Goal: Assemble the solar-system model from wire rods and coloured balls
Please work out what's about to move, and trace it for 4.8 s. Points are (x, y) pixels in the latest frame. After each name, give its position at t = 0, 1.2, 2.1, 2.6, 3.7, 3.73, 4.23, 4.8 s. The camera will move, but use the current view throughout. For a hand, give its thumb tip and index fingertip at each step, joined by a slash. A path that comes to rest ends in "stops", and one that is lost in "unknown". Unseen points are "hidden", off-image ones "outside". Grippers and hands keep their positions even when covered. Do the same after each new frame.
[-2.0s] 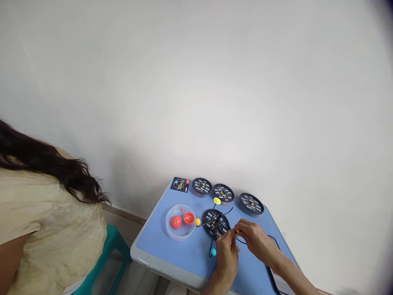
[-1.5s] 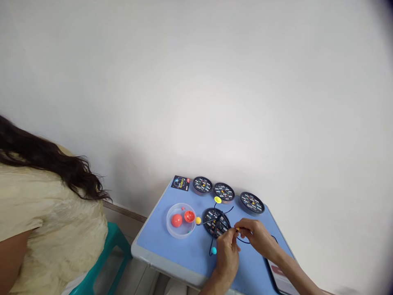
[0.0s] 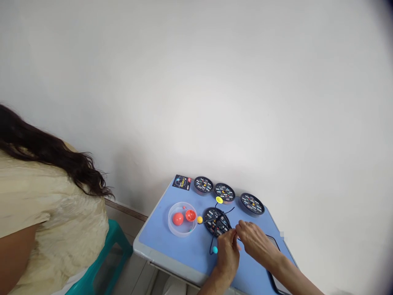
left hand: (236, 235)/(242, 247) (235, 232)/(243, 233) (235, 231)/(244, 240) (235, 229)/(244, 240) (236, 231)/(241, 239) (236, 231)/(241, 238) (234, 230)/(240, 237) (236, 233)/(236, 227)
right hand: (247, 233)/(240, 241) (241, 231)/(236, 233) (241, 227)/(237, 238) (246, 232)/(239, 239) (243, 239)/(234, 238) (243, 239)/(235, 238) (238, 225)/(237, 234) (187, 202)/(187, 206)

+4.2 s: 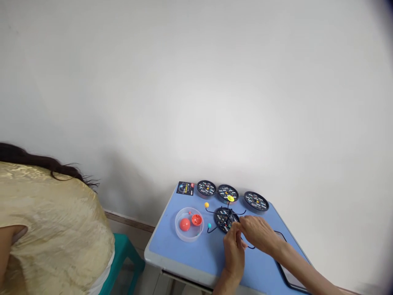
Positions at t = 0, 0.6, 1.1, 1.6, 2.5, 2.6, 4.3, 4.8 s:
solar-system model with black base and wire rods: (227, 220) (226, 220) (226, 223) (229, 221) (237, 218) (237, 218) (239, 222) (235, 222)
small red ball: (190, 213) (190, 213) hidden hidden (269, 214) (269, 215) (269, 226) (255, 220)
left hand: (239, 228)/(246, 234) (243, 231)/(242, 226) (244, 237)/(239, 227) unknown
right hand: (242, 223)/(243, 231) (192, 206)/(193, 210) (188, 212)/(194, 215) (190, 209)/(194, 213) (273, 210)/(269, 212) (273, 210)/(269, 212) (270, 226)/(266, 225) (255, 220)/(253, 221)

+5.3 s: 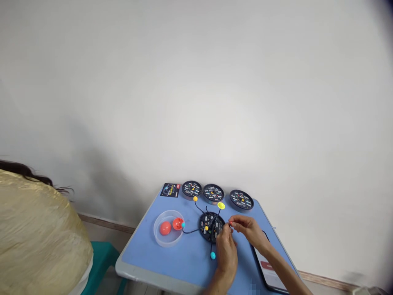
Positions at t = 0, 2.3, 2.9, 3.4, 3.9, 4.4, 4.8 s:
red plastic hemisphere: (165, 229) (165, 229) (168, 227) (160, 210) (159, 217) (158, 212) (159, 211)
red plastic hemisphere: (177, 224) (177, 224) (177, 224) (173, 206) (167, 218) (166, 212) (170, 209)
left hand: (228, 230)/(236, 232) (170, 267)/(178, 253) (162, 234)/(168, 229) (159, 214)/(160, 212) (157, 224)/(161, 221) (168, 239)/(167, 247) (170, 240)/(175, 246)
right hand: (230, 223)/(229, 227) (196, 216)/(200, 227) (177, 217)/(176, 220) (179, 202)/(177, 206) (171, 217)/(171, 218) (179, 216)/(179, 219) (179, 220)/(179, 224)

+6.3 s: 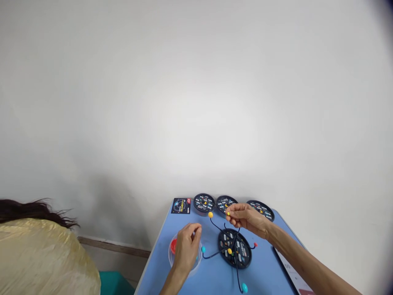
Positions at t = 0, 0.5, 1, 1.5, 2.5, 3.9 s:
clear plastic bowl: (185, 254) (186, 247) (186, 241) (187, 232) stops
small yellow ball: (228, 214) (228, 230) (225, 228) (227, 225) (222, 232) hidden
left hand: (198, 229)/(203, 231) (185, 267)/(186, 258) (189, 250)/(192, 255) (195, 240)/(200, 244) (225, 241)/(224, 242) (225, 238)/(223, 242)
right hand: (228, 214)/(228, 216) (227, 232)/(227, 232) (226, 231)/(225, 231) (230, 230)/(228, 232) (227, 234)/(220, 238) (230, 235)/(225, 244)

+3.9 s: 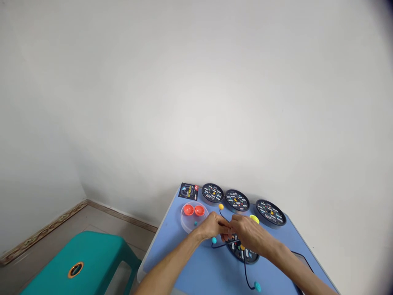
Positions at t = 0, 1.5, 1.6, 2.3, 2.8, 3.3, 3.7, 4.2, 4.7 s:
small teal ball: (195, 224) hidden hidden hidden (241, 203) (252, 212) (259, 217) (268, 221) (283, 232)
left hand: (239, 233)/(233, 235) (198, 191)/(197, 202) (201, 195)/(199, 204) (208, 199)/(209, 203) (228, 216)/(228, 224) (239, 221)/(239, 220) (243, 221)/(241, 223) stops
right hand: (241, 230)/(234, 237) (195, 224)/(194, 224) unknown

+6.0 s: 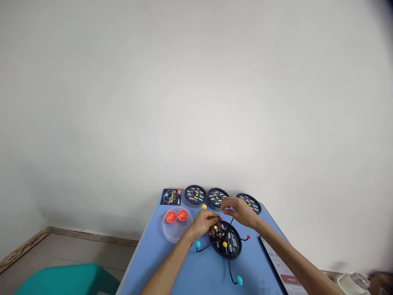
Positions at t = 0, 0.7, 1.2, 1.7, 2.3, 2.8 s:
left hand: (223, 217)/(223, 222) (223, 217)/(224, 223) (223, 218)/(223, 224) (222, 215)/(223, 223) (223, 217)/(223, 219) (224, 217)/(222, 230)
right hand: (225, 212)/(220, 213) (222, 213)/(217, 218) (222, 212)/(219, 222) (219, 216)/(220, 223) stops

